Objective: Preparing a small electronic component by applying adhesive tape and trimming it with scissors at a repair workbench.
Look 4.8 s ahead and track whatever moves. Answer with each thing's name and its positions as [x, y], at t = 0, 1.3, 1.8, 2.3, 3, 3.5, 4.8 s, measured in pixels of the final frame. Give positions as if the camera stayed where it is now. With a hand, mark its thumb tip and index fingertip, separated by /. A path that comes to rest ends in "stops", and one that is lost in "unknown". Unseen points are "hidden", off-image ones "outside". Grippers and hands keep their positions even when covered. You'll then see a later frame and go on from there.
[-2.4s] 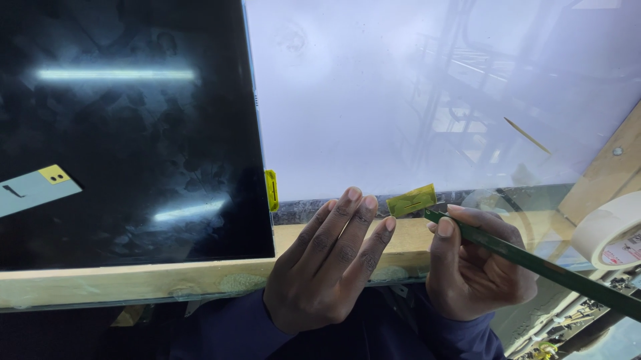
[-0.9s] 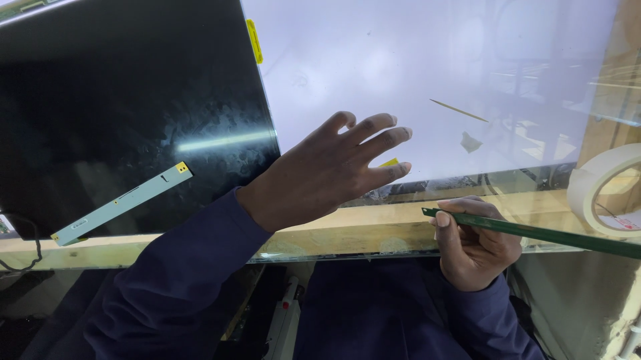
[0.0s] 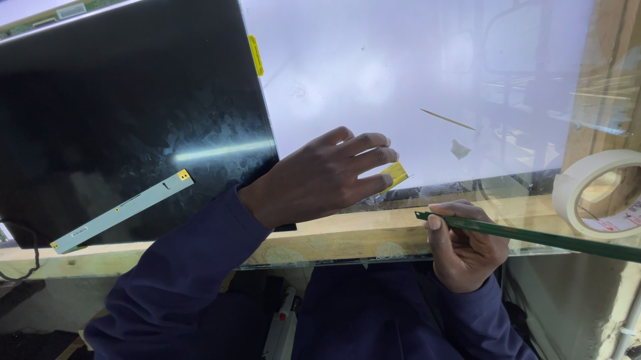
long green hacksaw blade: [541, 237] [552, 240] [554, 242] [553, 243] [553, 243] [549, 229] [474, 342]
left hand: [373, 172]/[386, 177] [384, 176]/[405, 167] [390, 173]/[404, 158] [395, 189]/[400, 155] [393, 181]/[394, 170] [416, 209]/[413, 215] unknown

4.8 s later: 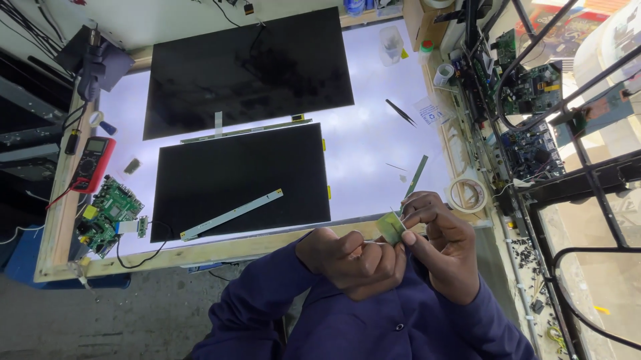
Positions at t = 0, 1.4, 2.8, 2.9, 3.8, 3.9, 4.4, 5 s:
small yellow-green flexible film chip: [391, 228] [338, 229] [319, 223] [316, 223] [308, 196] [308, 197] [312, 199] [306, 213]
long green hacksaw blade: [415, 180] [415, 180] [415, 180] [415, 180] [446, 135] [461, 127] stops
small scrap of tape: [403, 178] [403, 178] [403, 178] [403, 178] [403, 178] [403, 178] [429, 169] [462, 160]
left hand: [397, 254]/[394, 246] [328, 212]/[330, 212] [317, 221]/[315, 228] [313, 223]/[309, 230] [311, 199]/[310, 203] [311, 200]/[309, 205] [315, 201]/[314, 204] [309, 214]/[307, 216]
right hand: [406, 232]/[404, 231] [349, 227]/[354, 228] [322, 224]/[328, 229] [318, 227]/[328, 233] [421, 175]/[432, 162] [429, 168]/[443, 154] [424, 168]/[425, 168] [454, 156]/[460, 145]

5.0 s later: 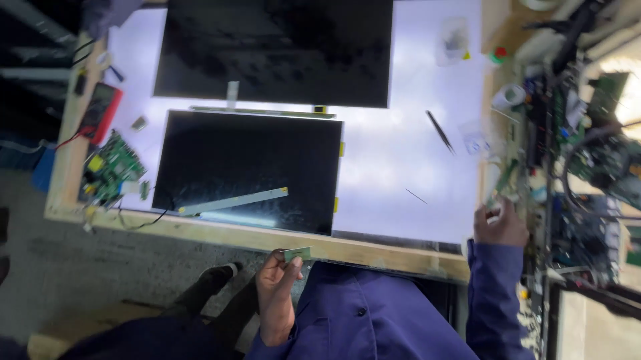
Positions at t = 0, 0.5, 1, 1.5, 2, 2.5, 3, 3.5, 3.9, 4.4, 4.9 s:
small yellow-green flexible film chip: [296, 255] [251, 357] outside outside outside outside outside outside outside outside outside
left hand: [299, 259]/[297, 258] outside outside outside outside outside outside outside outside outside outside
right hand: [485, 208]/[497, 197] [326, 274]/[320, 264] outside outside outside outside outside outside outside outside outside

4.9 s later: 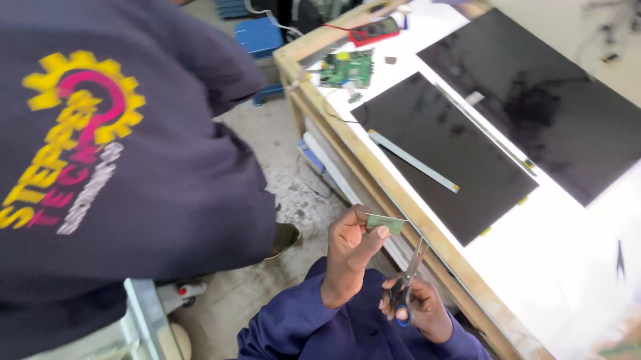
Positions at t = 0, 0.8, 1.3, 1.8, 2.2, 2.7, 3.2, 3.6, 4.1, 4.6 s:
small yellow-green flexible film chip: [385, 225] [600, 299] outside outside outside outside outside outside outside outside
dark-handled scissors: [408, 279] [566, 328] outside outside outside outside outside outside outside outside
left hand: [383, 227]/[383, 234] [600, 303]/[584, 297] outside outside outside outside outside outside outside outside
right hand: [398, 313]/[384, 286] [550, 319]/[548, 303] [602, 357]/[599, 342] outside/[614, 350] outside/[617, 349] outside outside outside outside/[605, 359] outside/[613, 356]

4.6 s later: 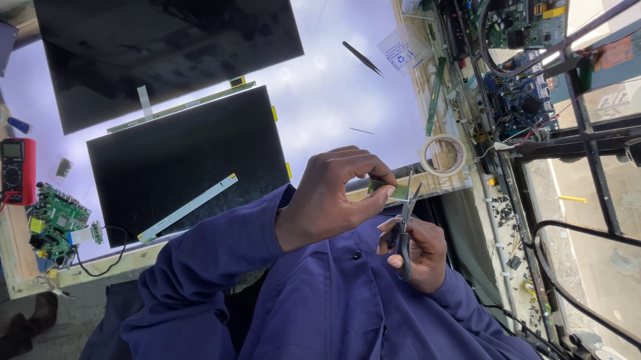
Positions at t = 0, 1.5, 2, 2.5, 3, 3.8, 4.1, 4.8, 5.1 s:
small yellow-green flexible film chip: [390, 191] [388, 194] [385, 191] [390, 200] [391, 201] [398, 210] [411, 186] [414, 183] [400, 189]
dark-handled scissors: [405, 222] [404, 225] [380, 154] [378, 151] [381, 162] [381, 162] hidden hidden hidden
left hand: [386, 186]/[393, 186] [385, 191]/[390, 191] [381, 188]/[384, 189] [388, 193]/[390, 195] [390, 193]/[392, 197] [372, 171]/[361, 162] [370, 165]/[376, 176] [362, 194]/[370, 189] [393, 215]/[390, 183]
right hand: [385, 260]/[380, 229] [381, 256]/[379, 232] [382, 184]/[387, 173] [398, 167]/[397, 159] [394, 160]/[400, 156] [403, 199]/[405, 208] [422, 187]/[425, 189] [422, 192]/[434, 194] [408, 199]/[420, 199]

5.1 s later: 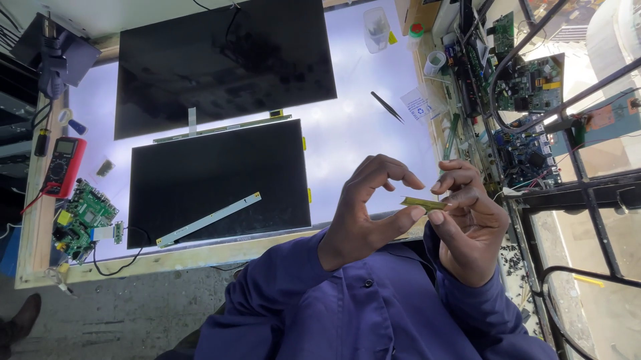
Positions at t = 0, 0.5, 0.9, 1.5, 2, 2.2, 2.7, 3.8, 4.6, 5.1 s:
small yellow-green flexible film chip: [424, 204] [419, 204] [418, 204] [418, 203] [421, 206] [421, 204] [432, 204] outside outside [545, 209]
left hand: [423, 212]/[420, 189] [416, 203]/[414, 199] [416, 204]/[416, 202] [404, 200]/[403, 196] [413, 204]/[413, 201] [408, 201]/[408, 199] [418, 197]/[416, 196] [453, 239]/[451, 245] [445, 233]/[445, 243] [377, 217]/[383, 226]
right hand: [430, 212]/[440, 215] [422, 212]/[431, 211] [424, 208]/[429, 206] [432, 206]/[433, 207] [426, 208]/[429, 208] [431, 208]/[433, 208] [426, 209]/[432, 206] outside outside [549, 222]/[560, 225]

